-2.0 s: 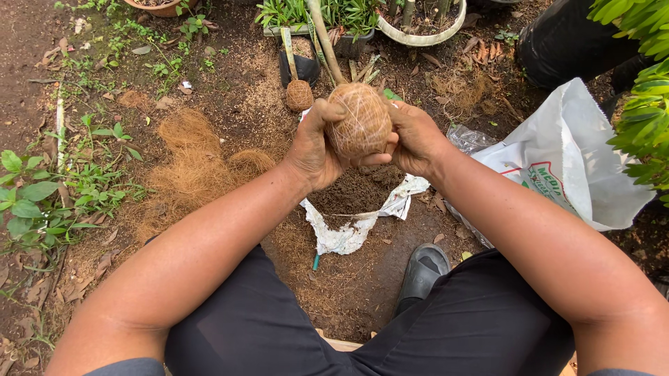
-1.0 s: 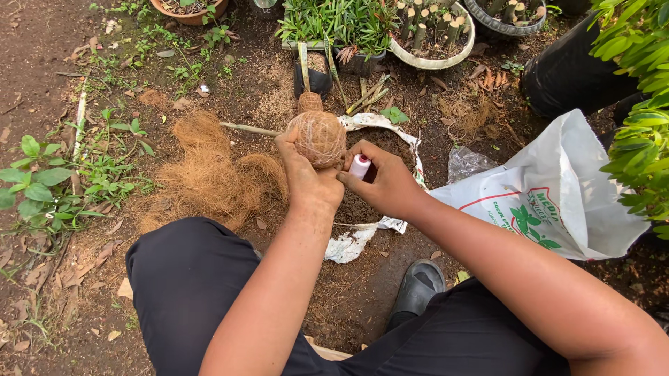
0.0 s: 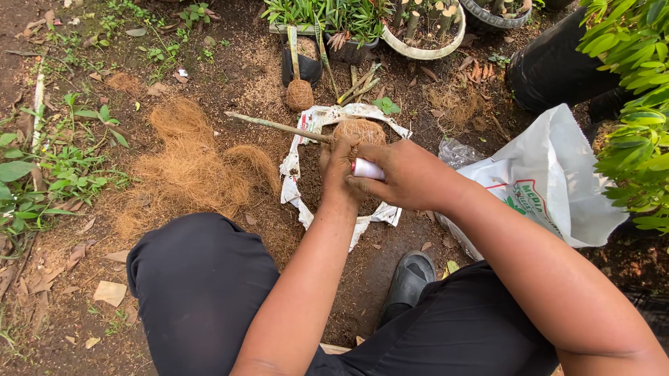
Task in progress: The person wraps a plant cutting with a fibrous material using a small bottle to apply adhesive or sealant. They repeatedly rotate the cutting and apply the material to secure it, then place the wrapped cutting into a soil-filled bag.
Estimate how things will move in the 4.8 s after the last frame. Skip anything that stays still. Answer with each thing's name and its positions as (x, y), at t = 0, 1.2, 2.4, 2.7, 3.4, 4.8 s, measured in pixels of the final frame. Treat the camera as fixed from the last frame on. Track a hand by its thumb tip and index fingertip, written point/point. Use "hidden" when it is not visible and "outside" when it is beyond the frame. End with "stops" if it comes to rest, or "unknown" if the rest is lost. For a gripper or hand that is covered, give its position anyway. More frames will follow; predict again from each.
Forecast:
plant cutting with coconut-fiber ball: (359, 138) (391, 161) (364, 152) (349, 144) (333, 134) (349, 131)
white thread spool with red core: (368, 169) (435, 110) (414, 145) (410, 144) (400, 161) (372, 185)
left hand: (353, 138)/(340, 134) (385, 161)/(387, 133) (341, 137)/(378, 124) (318, 131)/(350, 112) (299, 127)/(336, 112) (345, 121)/(324, 121)
right hand: (355, 184)/(363, 165) (409, 109)/(420, 123) (394, 110)/(393, 122) (399, 111)/(392, 118) (384, 136)/(393, 151) (358, 203)/(365, 191)

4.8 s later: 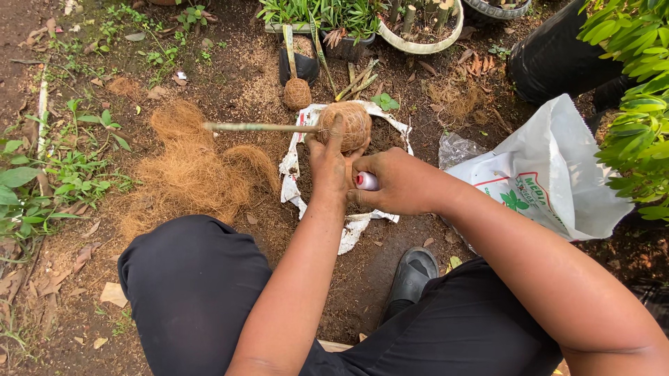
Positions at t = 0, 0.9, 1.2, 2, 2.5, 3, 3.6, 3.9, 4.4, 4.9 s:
plant cutting with coconut-fiber ball: (344, 127) (392, 169) (394, 172) (360, 153) (330, 146) (327, 140) (325, 134) (334, 140) (361, 156) (378, 166)
white thread spool with red core: (367, 181) (422, 101) (421, 103) (405, 111) (385, 131) (376, 163) (371, 175) (367, 182) (390, 130) (399, 125)
left hand: (339, 118)/(320, 118) (379, 145)/(393, 141) (396, 166)/(396, 145) (327, 134)/(368, 125) (301, 141)/(323, 119) (298, 135)/(320, 120) (294, 132)/(312, 118) (308, 120)/(324, 121) (350, 130)/(353, 133) (375, 141)/(366, 138)
right hand: (353, 200)/(361, 187) (396, 98)/(417, 100) (398, 98)/(412, 106) (393, 98)/(393, 106) (371, 138)/(373, 133) (367, 181)/(368, 173) (370, 193)/(371, 186) (361, 201)/(364, 188) (366, 139)/(384, 134) (376, 132)/(390, 127)

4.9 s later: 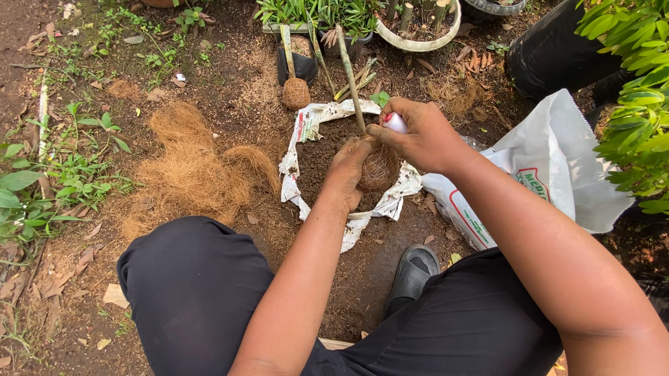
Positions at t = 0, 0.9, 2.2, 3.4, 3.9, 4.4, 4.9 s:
plant cutting with coconut-fiber ball: (376, 165) (376, 171) (382, 176) (339, 139) (327, 143) (332, 125) (327, 127)
white thread spool with red core: (395, 123) (417, 108) (422, 95) (400, 119) (388, 130) (381, 144) (378, 154)
left hand: (372, 140)/(363, 138) (378, 159)/(380, 140) (373, 159)/(388, 148) (306, 125)/(340, 108) (299, 134)/(322, 116) (286, 130)/(314, 111) (306, 122)/(310, 113)
right hand: (372, 131)/(386, 126) (389, 100)/(404, 123) (396, 92)/(409, 100) (381, 101)/(385, 114) (365, 136)/(375, 137) (366, 133)/(370, 139) (363, 164)/(369, 176)

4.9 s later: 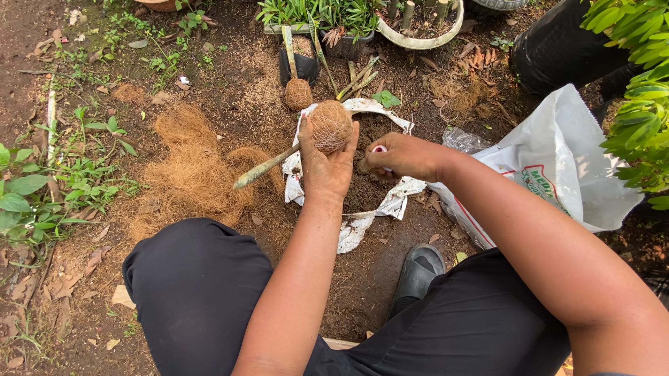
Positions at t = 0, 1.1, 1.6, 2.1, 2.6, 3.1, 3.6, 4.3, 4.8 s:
plant cutting with coconut-fiber ball: (329, 126) (360, 148) (363, 147) (370, 150) (359, 153) (375, 163) (376, 165) (339, 149) (326, 141)
white thread spool with red core: (380, 154) (388, 121) (406, 105) (406, 105) (417, 92) (424, 84) (405, 95) (405, 106) (395, 120)
left hand: (307, 122)/(312, 113) (364, 139)/(329, 131) (359, 134)/(341, 132) (354, 144)/(369, 122) (336, 139)/(357, 129) (371, 160)/(384, 140) (365, 163)/(388, 140) (309, 138)/(356, 120) (292, 132)/(330, 109)
right hand: (365, 164)/(371, 175) (365, 134)/(382, 141) (381, 117)/(396, 129) (382, 112)/(389, 125) (403, 94)/(413, 101) (402, 83)/(410, 97) (384, 101)/(393, 108) (398, 91)/(391, 99) (383, 121)/(386, 123)

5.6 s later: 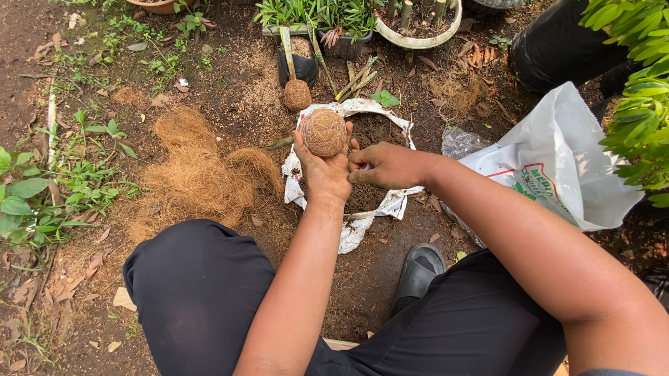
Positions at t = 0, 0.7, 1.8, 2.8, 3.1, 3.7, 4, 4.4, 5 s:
plant cutting with coconut-fiber ball: (323, 133) (333, 133) (358, 149) (368, 160) (367, 161) (366, 158) (347, 151) (329, 149) (329, 151)
white thread spool with red core: (376, 146) (363, 167) (399, 112) (415, 97) (401, 108) (394, 109) (394, 114) (378, 127) (378, 132)
left hand: (291, 133)/(321, 120) (328, 131)/(311, 154) (366, 142)/(341, 135) (367, 162)/(375, 143) (361, 165)/(380, 142) (353, 156)/(382, 135) (324, 138)/(354, 125) (298, 134)/(337, 121) (302, 138)/(334, 125)
right hand: (350, 180)/(363, 181) (351, 182)/(356, 181) (378, 118)/(391, 121) (389, 99)/(406, 111) (376, 112)/(390, 121) (371, 108)/(380, 118) (373, 103)/(383, 115) (358, 125)/(365, 137) (362, 137)/(369, 141)

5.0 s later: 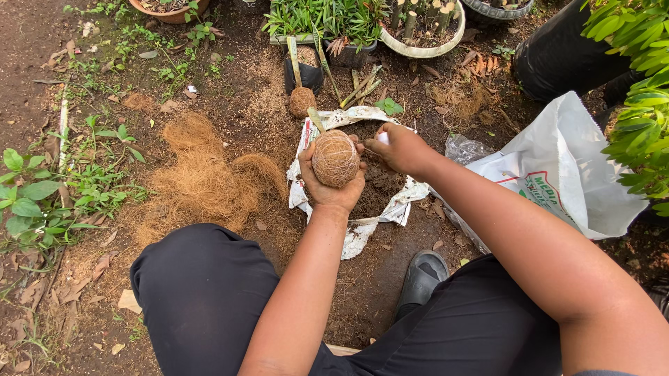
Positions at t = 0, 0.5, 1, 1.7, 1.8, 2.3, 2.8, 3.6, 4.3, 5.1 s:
plant cutting with coconut-fiber ball: (334, 158) (325, 149) (332, 137) (334, 140) (334, 142) (349, 153) (365, 168) (371, 175) (375, 180) (330, 153)
white thread spool with red core: (383, 139) (379, 144) (371, 153) (371, 170) (369, 177) (357, 191) (370, 147) (412, 116) (406, 121) (386, 160)
left hand: (309, 145)/(340, 132) (294, 147)/(324, 129) (306, 137)/(329, 126) (317, 132)/(328, 128) (320, 133)/(331, 128) (353, 147)/(329, 141) (339, 145)/(345, 138) (351, 154)/(372, 151) (351, 152)/(380, 142) (301, 145)/(325, 130)
right hand: (367, 144)/(374, 148) (362, 140)/(368, 145) (354, 162)/(363, 160) (357, 190)/(378, 193) (354, 197)/(374, 200) (349, 211)/(354, 198) (349, 156)/(360, 159) (386, 111)/(399, 122) (383, 120)/(395, 132) (371, 131)/(372, 148)

